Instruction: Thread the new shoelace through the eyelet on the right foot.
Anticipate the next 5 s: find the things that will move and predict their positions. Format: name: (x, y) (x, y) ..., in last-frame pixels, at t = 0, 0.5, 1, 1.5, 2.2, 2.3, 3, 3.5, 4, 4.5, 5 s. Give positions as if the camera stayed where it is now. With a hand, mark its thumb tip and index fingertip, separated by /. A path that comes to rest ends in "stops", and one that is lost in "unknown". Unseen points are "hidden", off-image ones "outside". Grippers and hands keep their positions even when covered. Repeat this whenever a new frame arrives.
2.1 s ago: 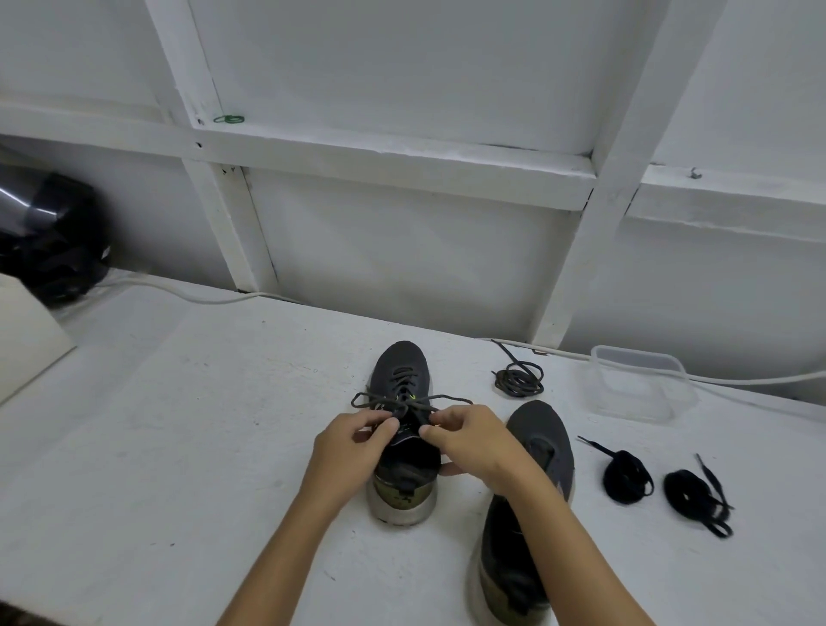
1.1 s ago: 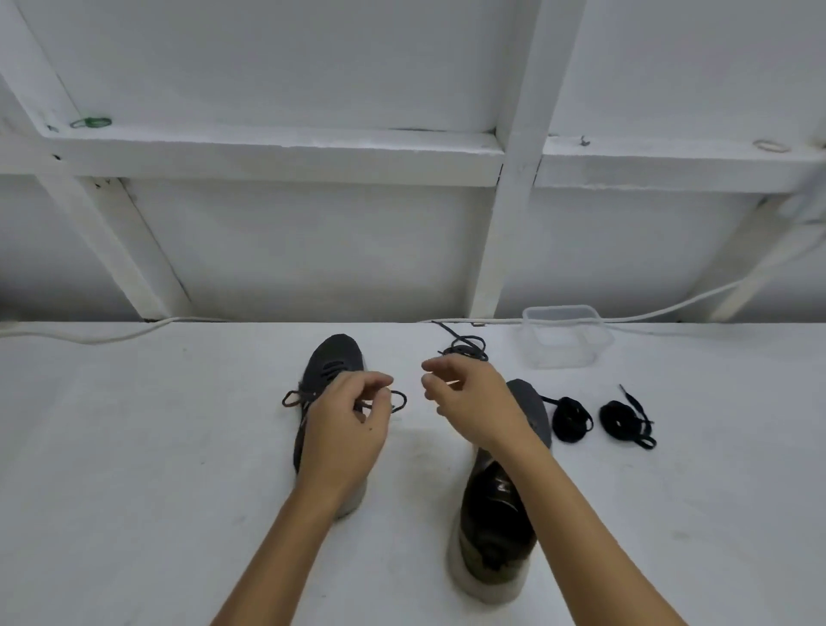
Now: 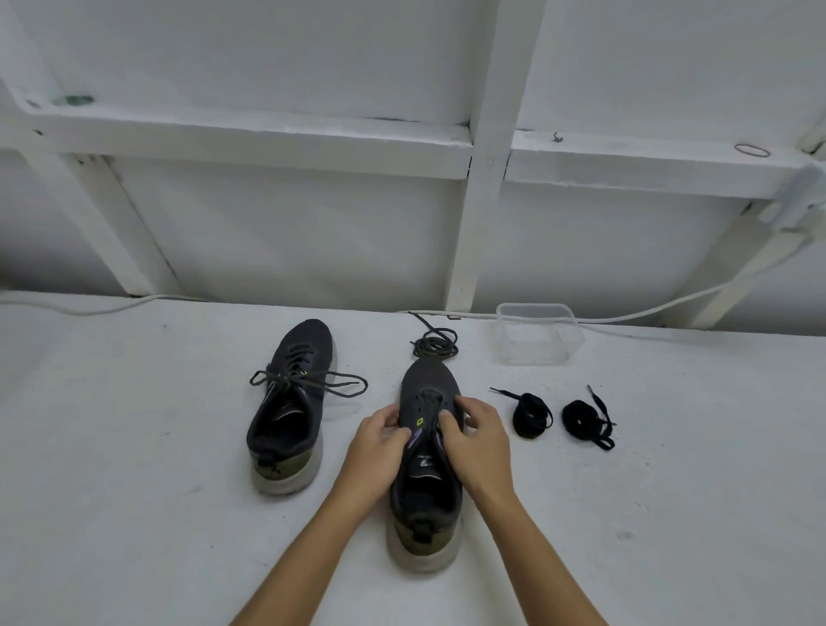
dark gray shoelace: (435, 342) (435, 342) (433, 343) (430, 328) (447, 331) (449, 326) (450, 335) (430, 329) (463, 350) (451, 343) (457, 348)
left hand: (407, 430)/(415, 408) (401, 348)/(406, 340) (408, 339)/(413, 338) (408, 324)/(410, 321) (442, 328)/(455, 326) (439, 317)/(444, 334) (404, 327)/(404, 352) (429, 343)/(425, 372) (422, 337)/(412, 369) (413, 338)/(405, 369) (410, 338)/(404, 369)
right hand: (446, 412)/(453, 395) (462, 353)/(457, 347) (444, 353)/(437, 351) (449, 323)/(443, 313) (457, 265)/(438, 299) (476, 258)/(463, 306) (515, 338)/(501, 347) (440, 351)/(436, 368) (468, 382)/(484, 392) (483, 349)/(472, 358) (496, 353)/(486, 363)

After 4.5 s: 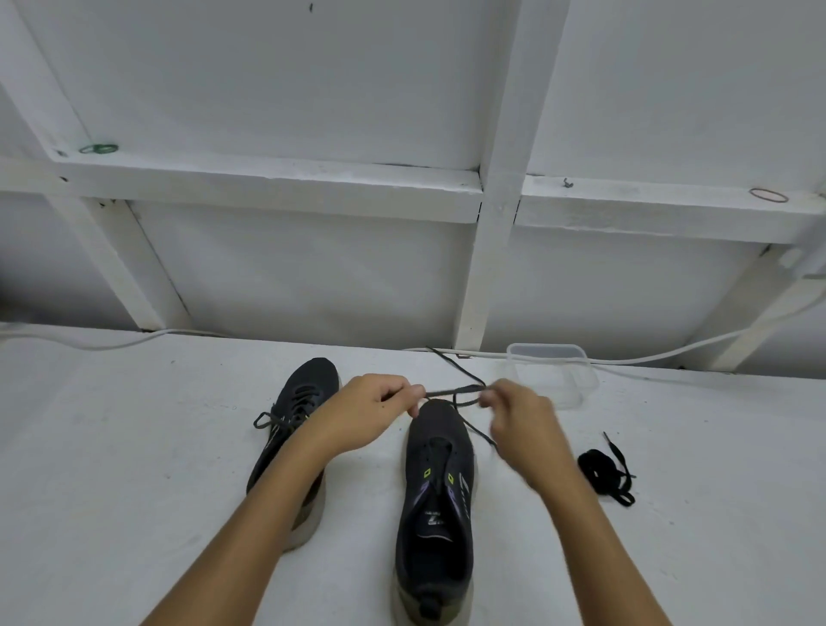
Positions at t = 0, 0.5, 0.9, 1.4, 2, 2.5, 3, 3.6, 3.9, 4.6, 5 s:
dark gray shoelace: (460, 391) (466, 396) (459, 397) (468, 390) (439, 277) (451, 341) (471, 362) (463, 370) (480, 382) (472, 382) (473, 383)
left hand: (420, 387)/(412, 419) (418, 387)/(411, 419) (437, 389)/(427, 420) (425, 394)/(422, 419) (387, 383)/(405, 387) (390, 397)/(407, 409) (402, 383)/(415, 397) (389, 417)/(405, 420) (404, 431)/(414, 425) (410, 449)/(409, 446) (411, 446)/(412, 445)
right hand: (493, 397)/(481, 407) (507, 402)/(496, 412) (472, 403)/(458, 410) (496, 388)/(485, 396) (476, 232)/(464, 251) (471, 370)/(458, 332) (439, 394)/(425, 384) (465, 382)/(465, 359) (461, 427)/(444, 432) (431, 453)/(427, 447) (429, 452)/(425, 447)

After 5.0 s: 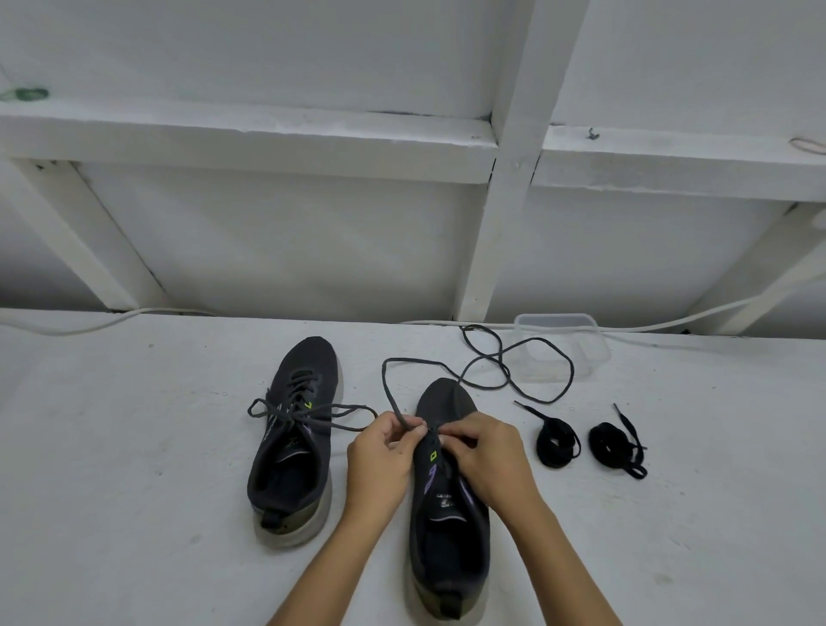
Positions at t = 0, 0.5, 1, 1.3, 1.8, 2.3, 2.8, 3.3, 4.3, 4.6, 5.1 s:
dark gray shoelace: (485, 363) (491, 361) (503, 361) (502, 363) (506, 368) (506, 368) (507, 367) (508, 370) (517, 378) stops
left hand: (419, 431)/(421, 430) (426, 431)/(430, 444) (445, 441)/(436, 384) (445, 418)/(449, 415) (457, 440)/(459, 431) (457, 438)/(461, 428) (455, 436)/(457, 428) (452, 436)/(455, 432) (445, 410)/(447, 406) (440, 401)/(445, 396) (453, 395)/(456, 388)
right hand: (439, 436)/(435, 430) (438, 430)/(432, 429) (473, 420)/(467, 425) (493, 431)/(476, 407) (482, 438)/(482, 423) (481, 433)/(470, 427) (471, 433)/(464, 412) (473, 443)/(496, 397) (449, 421)/(441, 412) (449, 416)/(438, 413) (450, 412)/(438, 406)

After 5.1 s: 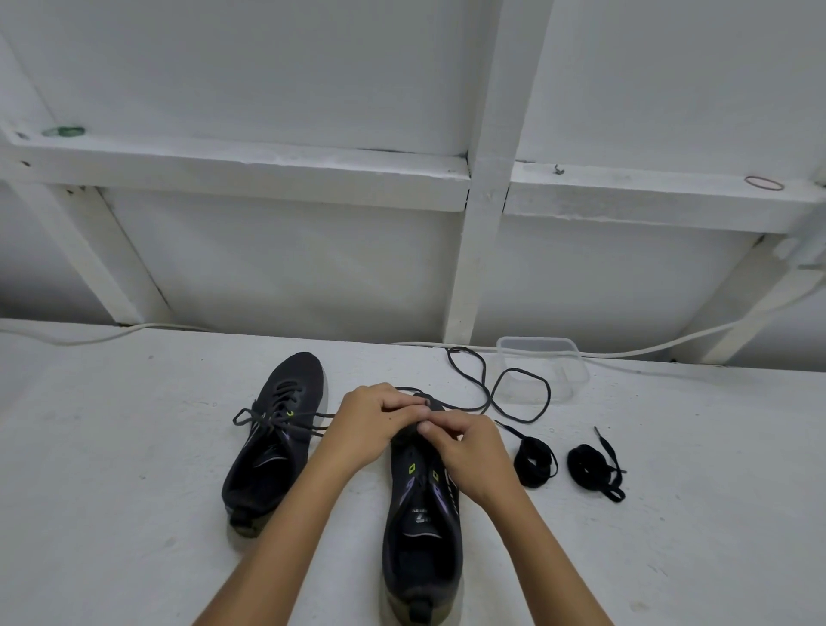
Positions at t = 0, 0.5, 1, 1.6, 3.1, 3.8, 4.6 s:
dark gray sneaker with purple marks: (422, 510) (424, 508) (421, 496) (412, 489) (401, 478) (456, 491) (442, 489)
dark gray shoelace: (488, 392) (486, 389) (486, 382) (439, 354) (494, 383) (441, 374) (453, 362)
left hand: (427, 406)/(431, 400) (430, 450)/(395, 434) (426, 461)/(417, 460) (423, 438)/(385, 410) (455, 372)/(471, 377) (391, 362)/(430, 391) (372, 357)/(410, 404)
right hand: (423, 423)/(411, 416) (424, 413)/(418, 416) (420, 400)/(414, 412) (457, 293)/(449, 301) (454, 437)/(449, 453) (440, 384)/(437, 413) (486, 307)/(475, 328)

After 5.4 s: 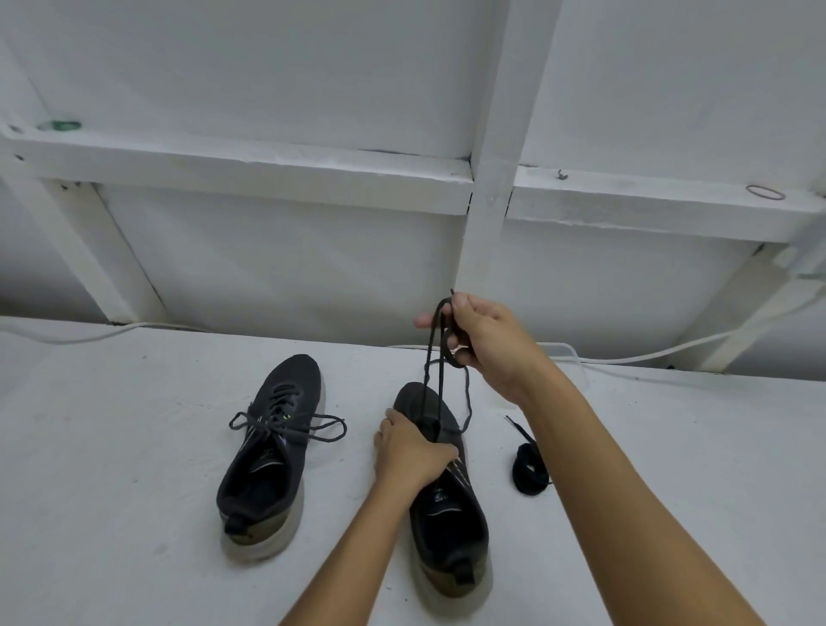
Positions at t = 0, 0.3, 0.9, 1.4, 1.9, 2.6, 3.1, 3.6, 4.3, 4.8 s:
dark gray shoelace: (441, 355) (461, 326) (448, 279) (479, 376) (466, 391) (439, 376) (451, 376) (426, 365) (471, 401) (441, 419)
left hand: (456, 447)/(386, 406) (450, 454)/(401, 414) (455, 453)/(394, 404) (453, 440)/(392, 401) (456, 439)/(393, 402) (449, 446)/(394, 403) (432, 399)/(424, 422) (404, 361)/(407, 370) (388, 363)/(369, 388) (380, 345)/(389, 353)
right hand: (453, 295)/(440, 318) (511, 218)/(501, 234) (488, 131)/(473, 155) (476, 282)/(485, 304) (420, 419)/(458, 431) (437, 395)/(451, 416) (471, 381)/(493, 371) (439, 392)/(430, 391) (519, 351)/(504, 363) (532, 458)/(537, 487)

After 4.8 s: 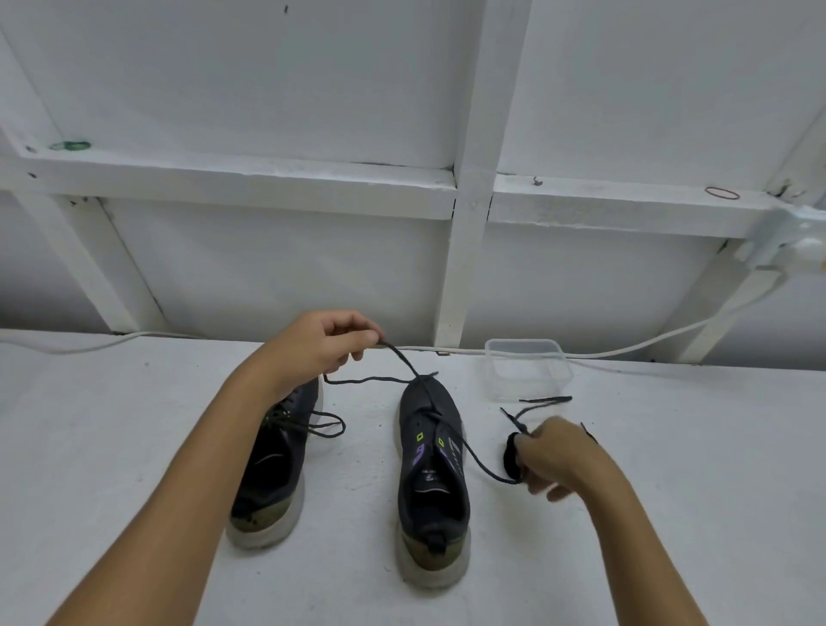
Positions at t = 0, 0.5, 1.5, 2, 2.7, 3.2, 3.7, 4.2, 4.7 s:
dark gray sneaker with purple marks: (432, 478) (432, 478) (432, 478) (432, 478) (403, 480) (397, 480) stops
dark gray shoelace: (432, 407) (464, 436) (454, 361) (442, 382) (444, 388) (444, 388) (448, 386) stops
left hand: (374, 337)/(382, 344) (413, 363)/(423, 368) (364, 429)/(382, 431) (382, 408)/(385, 403) (375, 416)/(376, 406) (375, 419)/(375, 411) (376, 424)/(377, 415) (374, 420)/(382, 415) (379, 424)/(384, 415)
right hand: (521, 444)/(526, 471) (426, 378)/(416, 373) (492, 342)/(485, 355) (434, 426)/(430, 429) (394, 436)/(389, 442) (397, 428)/(387, 425) (391, 428)/(383, 424) (394, 431)/(384, 424) (395, 429)/(390, 420)

